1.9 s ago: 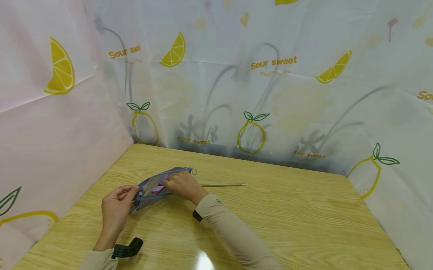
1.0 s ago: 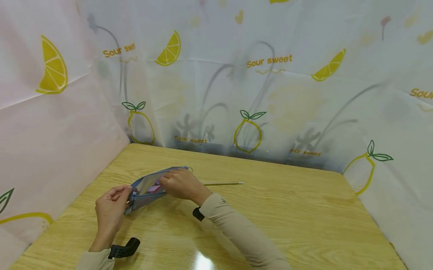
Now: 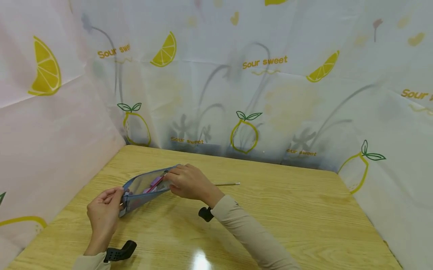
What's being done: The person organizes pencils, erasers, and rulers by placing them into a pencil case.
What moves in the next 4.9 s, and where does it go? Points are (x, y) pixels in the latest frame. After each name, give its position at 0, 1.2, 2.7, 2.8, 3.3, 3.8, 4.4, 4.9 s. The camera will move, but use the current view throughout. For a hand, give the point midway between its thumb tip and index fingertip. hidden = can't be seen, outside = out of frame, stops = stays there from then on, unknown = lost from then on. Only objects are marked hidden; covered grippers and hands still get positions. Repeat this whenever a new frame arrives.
right hand: (163, 184) (187, 176) (213, 168) (214, 168) (217, 173) (217, 178) (215, 183) (214, 184)

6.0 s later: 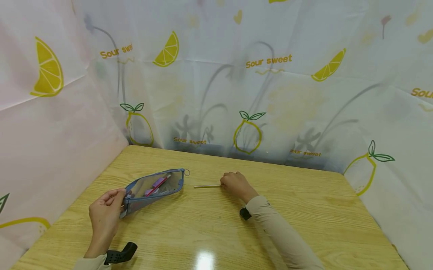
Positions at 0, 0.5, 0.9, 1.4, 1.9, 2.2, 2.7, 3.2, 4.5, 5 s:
blue mesh pencil case: (153, 191) (153, 190) (153, 190) (154, 190) (154, 190) (154, 191) (155, 190) (158, 189) (173, 192) (173, 192)
red pencil: (158, 187) (158, 187) (158, 187) (158, 186) (158, 187) (158, 186) (158, 186) (161, 185) (177, 188) (176, 189)
yellow pencil: (218, 186) (218, 183) (219, 182) (220, 179) (221, 178) (221, 176) (221, 175) (218, 175) (207, 181) (198, 183)
left hand: (121, 189) (121, 189) (121, 189) (121, 189) (121, 189) (121, 189) (124, 189) (126, 189) (143, 192) (144, 192)
right hand: (218, 187) (220, 184) (220, 183) (220, 181) (221, 178) (222, 177) (222, 176) (219, 176) (211, 180) (205, 182)

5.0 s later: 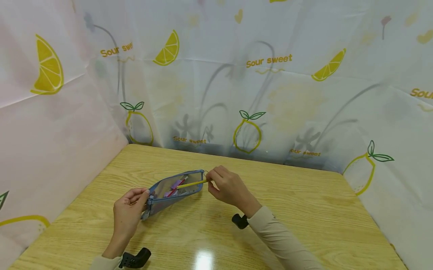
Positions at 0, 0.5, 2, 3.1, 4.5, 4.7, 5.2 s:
red pencil: (177, 188) (176, 189) (173, 194) (171, 196) hidden hidden hidden
yellow pencil: (199, 182) (193, 184) (177, 190) (174, 194) (169, 196) (168, 197) (173, 193)
left hand: (144, 191) (144, 192) (146, 192) (150, 194) (154, 195) (154, 195) (150, 195)
right hand: (205, 182) (196, 184) (179, 190) (177, 193) (170, 199) (170, 197) (168, 194)

